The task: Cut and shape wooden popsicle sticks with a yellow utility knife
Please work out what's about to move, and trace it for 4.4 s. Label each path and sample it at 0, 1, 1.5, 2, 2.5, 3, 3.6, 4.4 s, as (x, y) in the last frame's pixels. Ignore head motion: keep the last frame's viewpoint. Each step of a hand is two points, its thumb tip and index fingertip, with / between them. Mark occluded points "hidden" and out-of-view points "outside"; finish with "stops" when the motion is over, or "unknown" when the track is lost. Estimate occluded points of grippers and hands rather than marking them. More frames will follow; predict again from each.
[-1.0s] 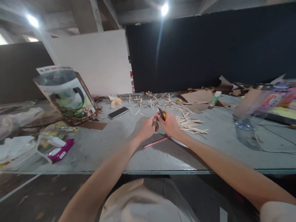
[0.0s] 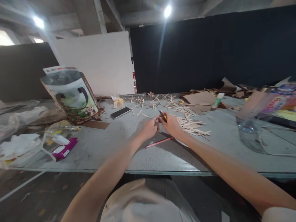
wooden popsicle stick: (156, 118) (154, 112) (155, 118) (155, 116) stops
left hand: (156, 126)/(161, 124) (154, 113)/(156, 118) (156, 116)/(157, 121) (157, 113)/(155, 119) (157, 112)/(155, 118) (157, 112)/(155, 118) (156, 111)/(153, 116) (155, 110)/(155, 116)

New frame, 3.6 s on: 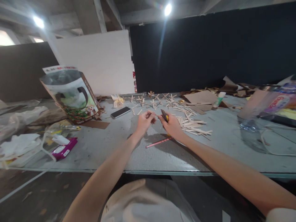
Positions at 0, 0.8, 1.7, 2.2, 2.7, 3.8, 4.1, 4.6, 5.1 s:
yellow and black utility knife: (165, 117) (163, 121) (162, 120) (163, 119) (162, 120) (162, 120) (162, 120) (162, 120) (161, 122)
left hand: (156, 111)/(154, 116) (155, 109)/(155, 116) (160, 114)/(157, 121) (159, 113)/(158, 121) (159, 113)/(157, 122) (158, 116)/(157, 121) (159, 114)/(157, 122) (158, 113)/(157, 120) (150, 110)/(150, 115)
right hand: (158, 116)/(161, 121) (157, 121)/(156, 119) (157, 120)/(157, 119) (157, 119)/(157, 118) (158, 120)/(157, 118) (157, 121)/(157, 120) stops

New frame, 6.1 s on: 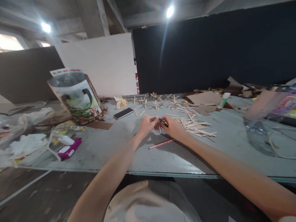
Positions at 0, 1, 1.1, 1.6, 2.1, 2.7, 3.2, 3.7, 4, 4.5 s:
left hand: (161, 117)/(160, 123) (159, 121)/(159, 126) (158, 122)/(159, 126) (155, 115)/(156, 120) (159, 117)/(161, 122) (159, 119)/(160, 122) (162, 119)/(161, 120) stops

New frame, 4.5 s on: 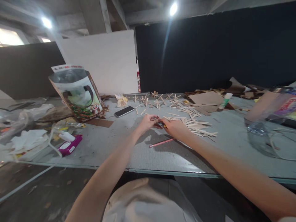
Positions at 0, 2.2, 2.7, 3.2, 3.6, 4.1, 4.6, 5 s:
yellow and black utility knife: (164, 126) hidden hidden hidden (170, 117) (172, 119) (171, 121) (169, 121)
left hand: (163, 119)/(160, 120) (158, 118)/(156, 118) (158, 119)/(156, 119) (159, 119)/(155, 120) (157, 118)/(152, 121) (158, 121)/(154, 121) stops

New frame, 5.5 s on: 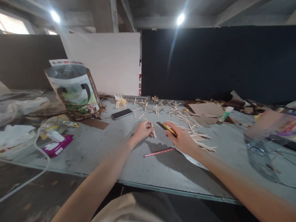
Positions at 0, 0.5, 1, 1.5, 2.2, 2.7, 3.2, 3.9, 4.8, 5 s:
yellow and black utility knife: (169, 129) (166, 133) (165, 135) (166, 135) (165, 136) (170, 133) (172, 131) (172, 135) stops
wooden popsicle stick: (154, 131) (154, 129) (154, 130) (155, 129) (152, 126) (159, 127) (161, 127) stops
left hand: (156, 128)/(153, 125) (157, 126)/(154, 126) (157, 127)/(154, 126) (156, 126)/(155, 128) (155, 120)/(151, 122) (161, 121)/(157, 123) (162, 122)/(158, 124) (163, 128)/(162, 127) stops
right hand: (166, 131)/(161, 125) (165, 135)/(158, 130) (164, 136)/(157, 131) (164, 136)/(156, 131) (161, 132)/(159, 128) (160, 132)/(164, 134) (162, 130)/(169, 134) (162, 131)/(170, 136) (162, 134)/(171, 137) (163, 134)/(171, 136)

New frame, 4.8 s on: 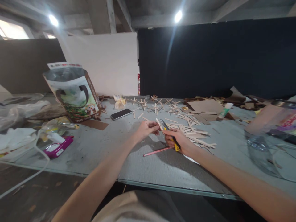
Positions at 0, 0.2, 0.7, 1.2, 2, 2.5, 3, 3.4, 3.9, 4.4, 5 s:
yellow and black utility knife: (171, 134) (171, 134) (170, 134) (170, 134) (170, 130) (168, 130) (167, 128) (166, 136) stops
left hand: (163, 127)/(160, 128) (163, 127)/(160, 128) (162, 127)/(159, 129) (160, 126)/(157, 127) (160, 121)/(159, 125) (162, 124)/(159, 128) (158, 121)/(157, 122) (165, 129)/(164, 125) (165, 130)/(164, 126) stops
right hand: (160, 133)/(169, 135) (161, 133)/(170, 135) (160, 133)/(170, 135) (159, 132)/(169, 136) (160, 130)/(167, 133) (160, 131)/(165, 135) (165, 129)/(165, 131) (164, 128)/(160, 127) (163, 128)/(163, 130) (163, 128)/(163, 131) (162, 129)/(163, 133)

